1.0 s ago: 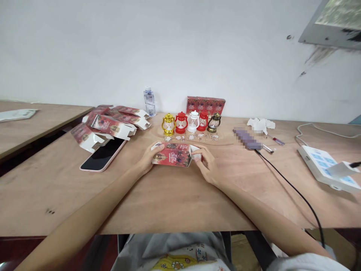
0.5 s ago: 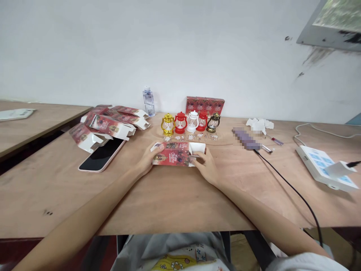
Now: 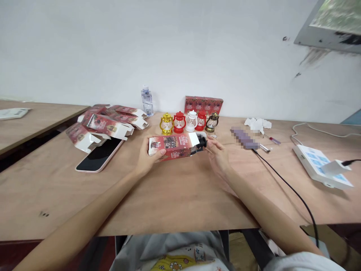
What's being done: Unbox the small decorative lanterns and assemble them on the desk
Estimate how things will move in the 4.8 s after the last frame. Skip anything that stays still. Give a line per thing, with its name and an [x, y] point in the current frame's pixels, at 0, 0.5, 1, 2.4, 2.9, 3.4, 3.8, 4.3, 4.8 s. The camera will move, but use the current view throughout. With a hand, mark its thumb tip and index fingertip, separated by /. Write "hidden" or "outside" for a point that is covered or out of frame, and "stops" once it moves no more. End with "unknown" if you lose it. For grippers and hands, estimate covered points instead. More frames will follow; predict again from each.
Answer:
red printed lantern carton: [171, 146] [167, 144] [169, 140] [189, 148] [190, 142] [191, 142] [195, 142] [198, 142] [156, 122]
black mini lantern: [201, 142] [214, 148] stops
left hand: [166, 149]/[158, 139] [168, 152]/[155, 137] [172, 157]/[162, 143] [176, 167]/[182, 151] [175, 162]/[181, 156] [182, 166]/[185, 160] [181, 168]/[191, 157] [179, 171]/[192, 165] [146, 139]/[153, 127]
right hand: [208, 142]/[208, 143] [221, 134]/[221, 134] [201, 153]/[200, 149] [187, 159]/[183, 155] [188, 157]/[187, 152] [184, 163]/[183, 156] [187, 159]/[186, 151] [194, 156]/[195, 149] [199, 154]/[194, 148]

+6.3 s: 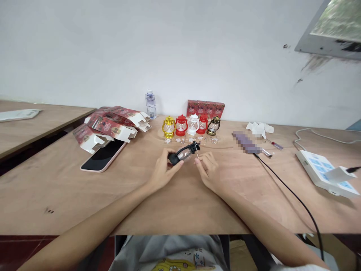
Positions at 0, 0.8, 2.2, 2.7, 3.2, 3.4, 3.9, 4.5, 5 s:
black mini lantern: [183, 154] [177, 157] [150, 142] [164, 148] [167, 148] [163, 152] [168, 159] [160, 147] [167, 156]
small white battery cover: hidden hidden hidden hidden [162, 146] [169, 151] [175, 161] [164, 147] [173, 156]
thin wire lantern handle: [196, 149] [190, 161] [174, 151] [170, 164] stops
left hand: [183, 161]/[177, 154] [168, 153]/[168, 152] [143, 138]/[148, 143] [156, 141]/[158, 147] [174, 152]/[165, 142] [169, 154]/[164, 145] [170, 163]/[178, 153] [163, 150]/[164, 139] [169, 160]/[173, 147]
right hand: [197, 161]/[195, 167] [186, 168]/[186, 174] [174, 159]/[174, 161] [178, 158]/[182, 153] [183, 152]/[184, 143] [183, 155]/[184, 147] [179, 160]/[176, 161] [175, 160]/[173, 162] [175, 160]/[174, 160]

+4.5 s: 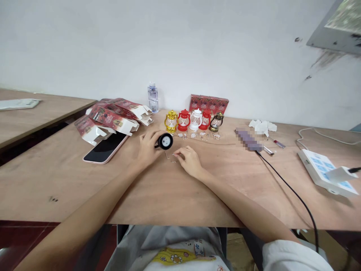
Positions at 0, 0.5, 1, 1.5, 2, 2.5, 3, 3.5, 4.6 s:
black mini lantern: [163, 141] [170, 150] [170, 152] [171, 151] [170, 151] [167, 146] [165, 143] [165, 142] [162, 138]
small white battery cover: [166, 141] [175, 151] [175, 152] [176, 151] [176, 150] [166, 225] hidden hidden [173, 157]
left hand: [165, 144]/[166, 133] [171, 154]/[176, 142] [173, 156]/[175, 145] [171, 155]/[175, 145] [168, 155]/[174, 145] [168, 152]/[170, 140] [167, 148]/[167, 137] [165, 146]/[167, 133] [163, 142]/[162, 130]
right hand: [177, 154]/[174, 156] [178, 155]/[176, 155] [178, 157]/[175, 156] [179, 156]/[177, 158] [181, 154]/[178, 156] [183, 153]/[181, 155] [159, 206]/[159, 207] unknown

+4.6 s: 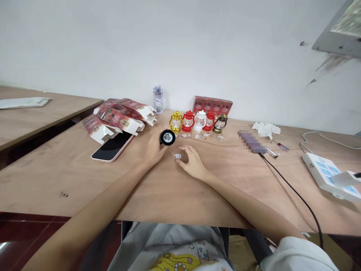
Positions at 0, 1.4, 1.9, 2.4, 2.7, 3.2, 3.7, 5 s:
black mini lantern: [167, 138] [174, 148] [174, 149] [174, 150] [174, 149] [174, 149] [172, 144] [160, 135]
left hand: [168, 142]/[167, 129] [177, 153]/[180, 138] [177, 154]/[180, 140] [177, 154]/[179, 141] [176, 154]/[179, 141] [177, 154]/[178, 140] [174, 148]/[176, 137] [163, 137]/[169, 130]
right hand: [179, 160]/[178, 149] [183, 149]/[179, 150] stops

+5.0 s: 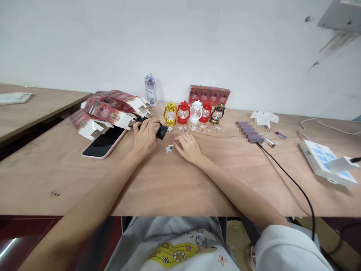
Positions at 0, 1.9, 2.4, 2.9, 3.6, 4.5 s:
black mini lantern: [153, 129] [164, 126] stops
right hand: [175, 143]/[175, 143] [184, 150]/[178, 149] [168, 153]/[174, 142] [177, 129]/[178, 123] [194, 98]/[195, 88] [192, 95]/[193, 80]

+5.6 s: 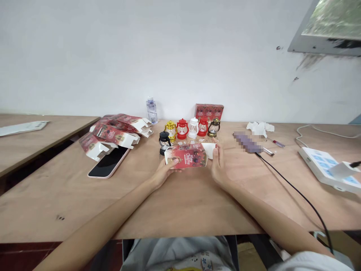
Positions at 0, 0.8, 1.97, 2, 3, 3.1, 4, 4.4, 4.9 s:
red printed lantern carton: [187, 157] [182, 150] [186, 154] [186, 153] [168, 139] [169, 139] [199, 152] stops
left hand: [179, 159]/[180, 159] [174, 153]/[175, 155] [183, 164]/[174, 148] [183, 164]/[174, 148] [169, 152]/[152, 138] [170, 153]/[153, 139] [185, 174]/[183, 152] [180, 170]/[182, 150] [182, 169]/[181, 151]

